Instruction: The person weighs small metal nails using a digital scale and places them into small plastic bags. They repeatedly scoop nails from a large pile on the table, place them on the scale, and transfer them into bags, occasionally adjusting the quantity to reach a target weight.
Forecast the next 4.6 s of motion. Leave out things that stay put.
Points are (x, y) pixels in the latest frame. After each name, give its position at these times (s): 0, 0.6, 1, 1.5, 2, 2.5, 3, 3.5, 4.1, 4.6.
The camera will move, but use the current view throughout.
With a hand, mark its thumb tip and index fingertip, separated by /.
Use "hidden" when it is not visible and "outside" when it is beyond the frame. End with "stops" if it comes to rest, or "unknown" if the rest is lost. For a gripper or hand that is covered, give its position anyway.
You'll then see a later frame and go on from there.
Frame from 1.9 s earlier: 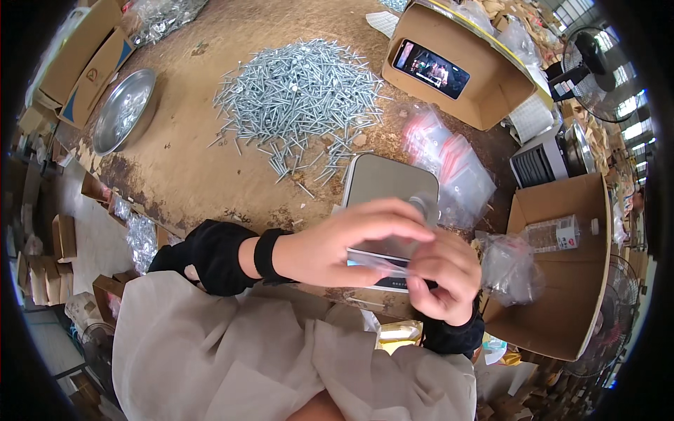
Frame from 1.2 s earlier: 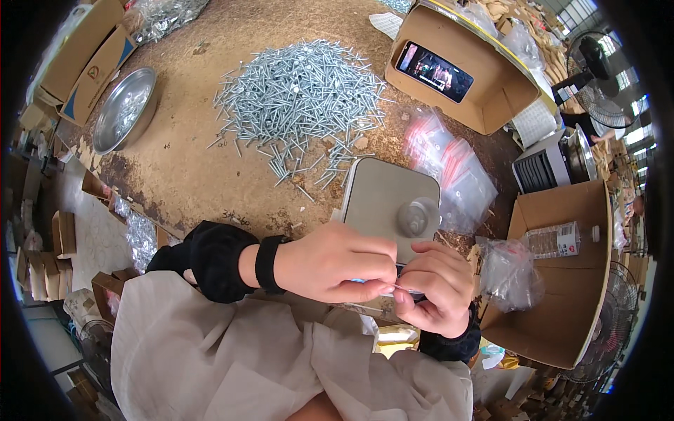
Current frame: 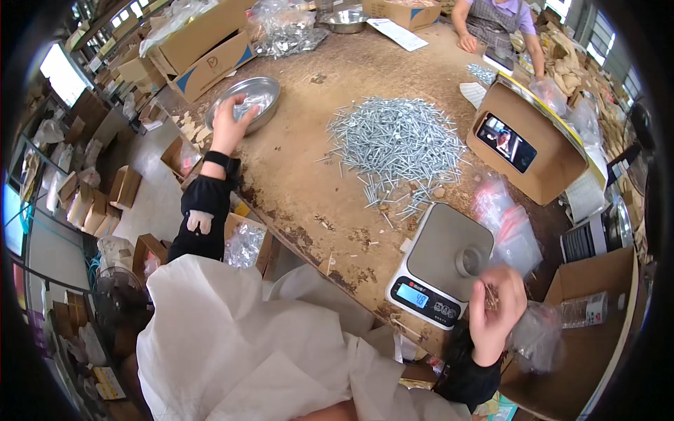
small clear plastic cup: (470, 261) (470, 261) (471, 263) (463, 263) (416, 221) (382, 192) (392, 183) (404, 183) (508, 226) (495, 240)
small clear zip bag: (249, 106) (265, 125) stops
handful of metal nails: hidden hidden hidden hidden (382, 195) (378, 187) hidden hidden (515, 231) (499, 243)
left hand: (255, 107)/(243, 98) (315, 152)/(318, 132) (364, 208)/(385, 164) (365, 206)/(382, 180) (364, 211)/(379, 188) (373, 197)/(379, 183) (379, 178)/(390, 174) (400, 173)/(414, 171) (387, 185)/(393, 165) (391, 179)/(393, 166)
right hand: (475, 287)/(485, 283) (463, 278)/(481, 247) (464, 275)/(479, 245) (441, 283)/(471, 241) (386, 228)/(402, 205) (381, 209)/(389, 177) (374, 198)/(394, 169) (386, 194)/(407, 160) (485, 248)/(522, 198) (478, 265)/(498, 216)

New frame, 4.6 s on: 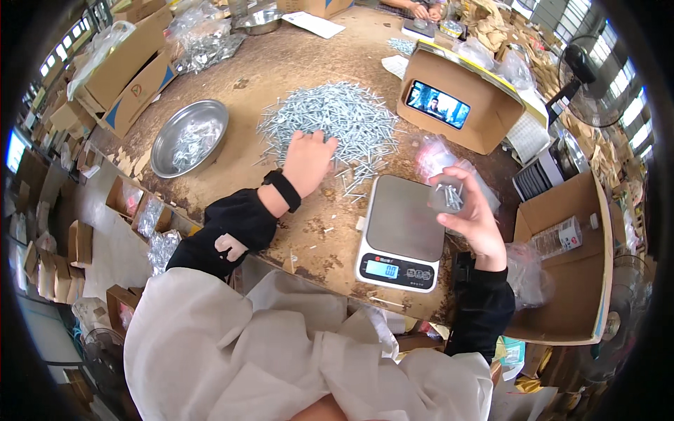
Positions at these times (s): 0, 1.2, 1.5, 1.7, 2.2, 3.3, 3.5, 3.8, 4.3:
small clear plastic cup: (447, 195) (418, 219) (411, 221) stops
handful of metal nails: (452, 197) (417, 221) (412, 222) stops
left hand: (329, 164)/(328, 150) (381, 152)/(384, 142) (366, 156)/(361, 152) (364, 156)/(359, 153) (401, 205)/(395, 198) (372, 154)/(369, 145) (340, 131)/(335, 126) (337, 127)/(332, 122) (384, 170)/(383, 154)
right hand: (437, 222)/(444, 171) (409, 245)/(416, 187) (437, 225)/(447, 180) (472, 204)/(480, 196) (465, 215)/(475, 220) (463, 214)/(469, 208) (469, 212)/(470, 201) (477, 203)/(476, 190) (470, 210)/(466, 182)

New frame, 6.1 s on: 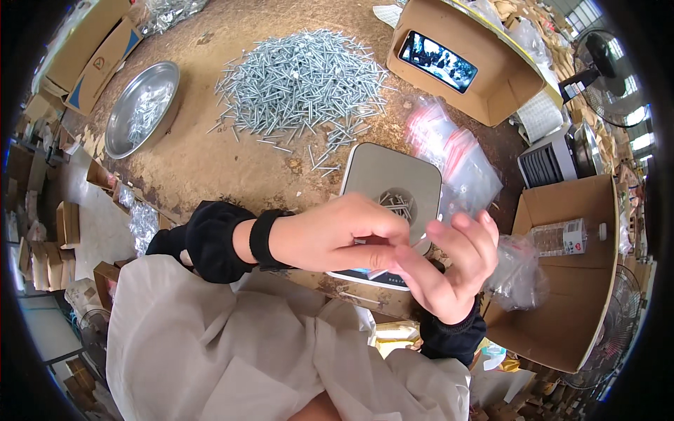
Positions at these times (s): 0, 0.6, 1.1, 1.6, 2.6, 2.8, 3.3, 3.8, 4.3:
small clear plastic cup: (397, 206) (397, 206) (397, 206) (397, 206) (426, 269) (426, 265) (450, 250) (429, 225) (413, 206)
small clear zip bag: (405, 256) (369, 290) (362, 260) (336, 159) (396, 257) (396, 256) (394, 242) (400, 246) (425, 274)
handful of metal nails: (397, 207) (397, 207) (397, 207) (397, 207) (404, 254) (399, 254) (394, 244) (408, 259) (426, 278)
left hand: (401, 266)/(393, 253) (393, 252)/(375, 267) (362, 305)/(396, 269) (373, 197)/(376, 145) (402, 289)/(422, 252) (404, 292)/(425, 257) (405, 279)/(422, 247) (400, 280)/(451, 219) (399, 266)/(399, 263)
right hand: (396, 256)/(400, 250) (393, 272)/(390, 272) (379, 281)/(387, 269) (422, 224)/(455, 178) (401, 281)/(421, 197) (401, 283)/(421, 194) (469, 256)/(450, 187) (392, 258)/(408, 225) (430, 295)/(435, 278)

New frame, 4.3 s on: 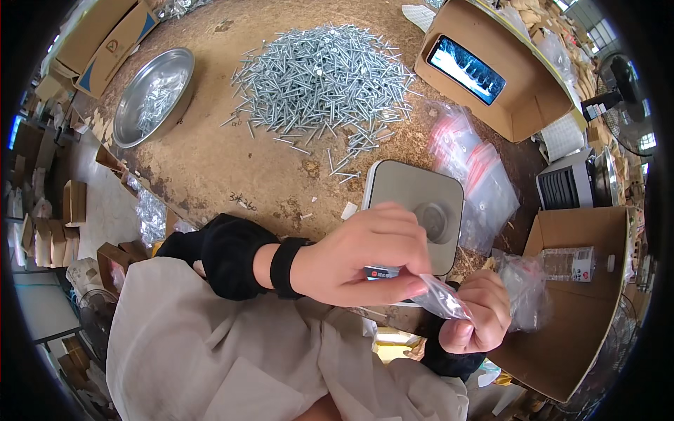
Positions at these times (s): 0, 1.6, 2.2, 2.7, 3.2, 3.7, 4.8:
small clear zip bag: (439, 298) (398, 265) (159, 99) stops
handful of metal nails: (440, 301) (407, 271) (156, 104) stops
left hand: (415, 288)/(415, 286) (341, 240)/(343, 237) (256, 123)/(256, 94) (359, 170)/(395, 119) (344, 182)/(368, 140) (357, 143)/(355, 137) (367, 140)/(378, 135)
right hand: (442, 319)/(449, 302) (423, 303)/(438, 301) (447, 242)/(461, 224) (419, 246)/(451, 194) stops

